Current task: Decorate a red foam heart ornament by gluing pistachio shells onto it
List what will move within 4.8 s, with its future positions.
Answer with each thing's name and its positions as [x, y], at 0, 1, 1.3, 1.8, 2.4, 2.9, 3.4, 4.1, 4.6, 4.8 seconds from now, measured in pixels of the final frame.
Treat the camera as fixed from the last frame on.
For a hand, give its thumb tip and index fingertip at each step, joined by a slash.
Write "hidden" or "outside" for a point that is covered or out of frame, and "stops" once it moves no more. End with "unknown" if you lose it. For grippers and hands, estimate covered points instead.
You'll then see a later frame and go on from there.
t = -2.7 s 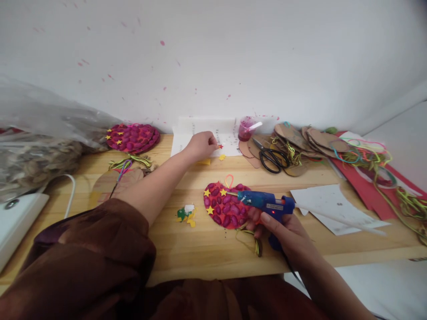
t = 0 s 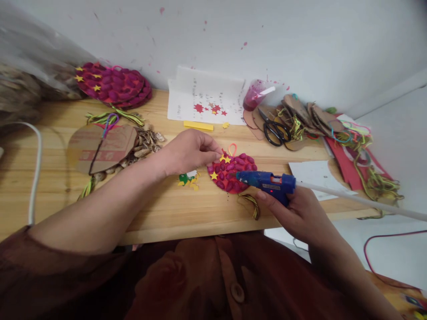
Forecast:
blue hot glue gun: [272, 183] [273, 185] [273, 185] [273, 185] [272, 187] [268, 188] [288, 162] [289, 166] stops
small yellow star: [222, 158] [221, 161] [221, 161] [221, 161] [221, 161] [221, 161] [228, 166] [232, 175] stops
left hand: [221, 161]/[221, 161] [217, 162]/[220, 164] [216, 161]/[219, 164] [216, 161]/[218, 163] [215, 161]/[217, 163] [216, 161]/[218, 163] [225, 166]/[228, 166] [228, 175]/[230, 175] stops
right hand: [258, 194]/[250, 184] [257, 195]/[250, 185] [258, 197]/[253, 191] [258, 196]/[254, 191] [259, 196]/[259, 197] [260, 200]/[269, 208] [282, 163]/[273, 174] [280, 167]/[269, 178] stops

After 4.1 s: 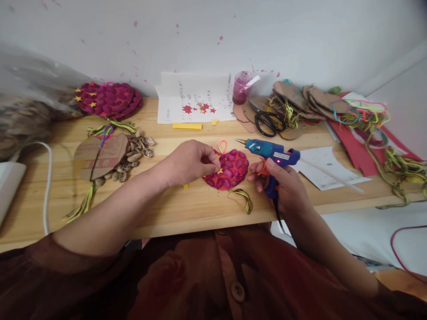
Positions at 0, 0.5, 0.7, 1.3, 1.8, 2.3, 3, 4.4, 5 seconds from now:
blue hot glue gun: [276, 156] [274, 157] [274, 157] [274, 156] [272, 155] [271, 156] [271, 155] [276, 156] [285, 155]
magenta shell-covered heart ornament: [227, 170] [227, 170] [227, 170] [227, 170] [227, 170] [227, 170] [227, 170] [228, 163] [225, 155]
small yellow star: [220, 171] [219, 172] [220, 173] [219, 171] [219, 170] [219, 170] [219, 170] [225, 169] [219, 162]
left hand: [216, 171]/[218, 171] [213, 171]/[217, 173] [214, 170]/[219, 171] [216, 164]/[216, 166] [215, 196]/[219, 175] [223, 202]/[220, 172] [222, 200]/[220, 174] [211, 160]/[198, 137] [220, 171]/[211, 145]
right hand: [265, 158]/[258, 170] [263, 159]/[257, 171] [263, 159]/[257, 172] [263, 160]/[256, 171] [262, 162]/[255, 170] [261, 161]/[254, 170] [261, 161]/[253, 170] [267, 157]/[257, 164] [275, 157]/[265, 165]

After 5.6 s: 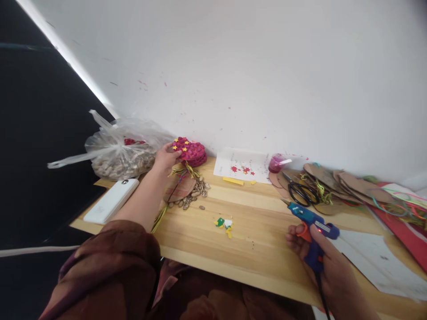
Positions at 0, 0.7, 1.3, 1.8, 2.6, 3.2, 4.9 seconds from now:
blue hot glue gun: [316, 224] [313, 223] [313, 223] [314, 224] [394, 255] [394, 258] [393, 265]
red cardboard-backed heart with tassel: [181, 187] [181, 187] [183, 188] [165, 172] [225, 210] stops
left hand: [183, 152]/[177, 143] [182, 150]/[177, 145] [188, 202]/[182, 175] [161, 180]/[162, 168] [217, 210]/[214, 205] [215, 213]/[214, 209] [221, 215]/[215, 212]
right hand: [307, 225]/[299, 229] [307, 226]/[297, 231] [305, 225]/[297, 231] [305, 224]/[297, 231] [402, 251]/[393, 264] [386, 255]/[385, 256] outside/[391, 248]

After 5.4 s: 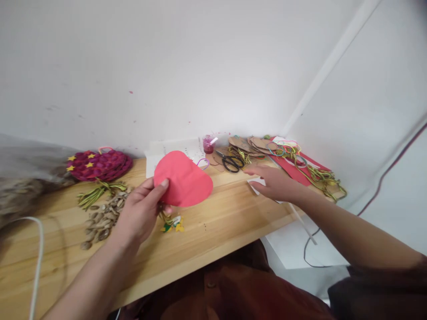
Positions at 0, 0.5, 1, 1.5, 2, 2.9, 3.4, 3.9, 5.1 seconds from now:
red cardboard-backed heart with tassel: [183, 180] [160, 183] [162, 182] [173, 172] [146, 163] [152, 167] [152, 167] [151, 168] [155, 172]
black scissors: [230, 162] [227, 161] [219, 167] [207, 169] [201, 184] [194, 193] stops
left hand: [173, 183]/[171, 187] [154, 185]/[147, 184] [150, 185]/[150, 186] [140, 181]/[138, 166] [143, 176]/[138, 171] [146, 180]/[141, 172] [146, 179]/[141, 173] [146, 180]/[142, 171] [151, 179]/[146, 173]
right hand: [254, 179]/[245, 172] [230, 165]/[231, 160] [206, 171]/[217, 180] [188, 180]/[200, 177] [187, 189]/[198, 191] [183, 198]/[196, 202] [183, 201]/[198, 203] [183, 203]/[200, 203] [183, 205]/[200, 204]

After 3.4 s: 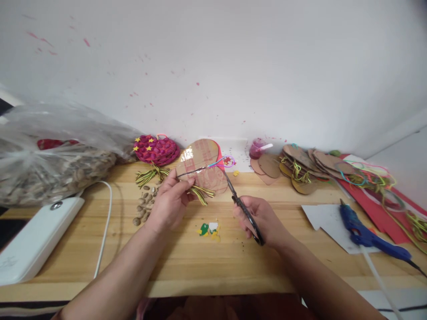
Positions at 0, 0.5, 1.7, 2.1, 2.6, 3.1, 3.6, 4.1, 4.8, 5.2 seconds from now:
red cardboard-backed heart with tassel: [203, 167] [203, 167] [206, 173] [206, 173] [207, 173] [208, 179] [219, 193] [205, 173] [197, 178] [198, 183]
black scissors: [242, 208] [241, 208] [241, 209] [240, 210] [238, 210] [235, 211] [253, 191] [248, 195] [235, 226] [232, 227]
left hand: [197, 179]/[191, 170] [197, 180]/[192, 168] [202, 181]/[196, 171] [203, 181]/[196, 172] [203, 181]/[196, 172] [206, 184]/[196, 173] [212, 193]/[205, 169] [199, 177]/[189, 161] [190, 173]/[185, 156] [192, 176]/[188, 158]
right hand: [228, 213]/[242, 218] [227, 215]/[243, 218] [226, 218]/[243, 221] [226, 218]/[241, 222] [224, 217]/[243, 221] [223, 218]/[242, 221] [240, 192]/[243, 203] [240, 193]/[241, 205] [224, 233]/[245, 229] [225, 235]/[244, 232]

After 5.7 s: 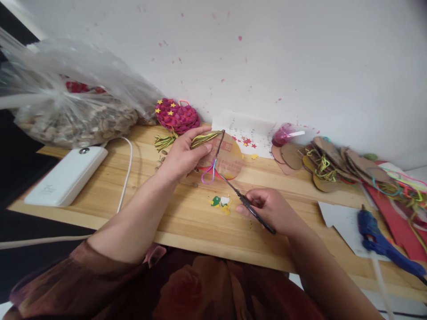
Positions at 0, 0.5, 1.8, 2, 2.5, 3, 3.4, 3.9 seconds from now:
black scissors: [246, 203] [245, 203] [244, 198] [243, 197] stops
right hand: [236, 211]/[256, 213] [234, 211]/[253, 213] [235, 206]/[251, 210] [234, 206]/[251, 210] [236, 204]/[252, 209] stops

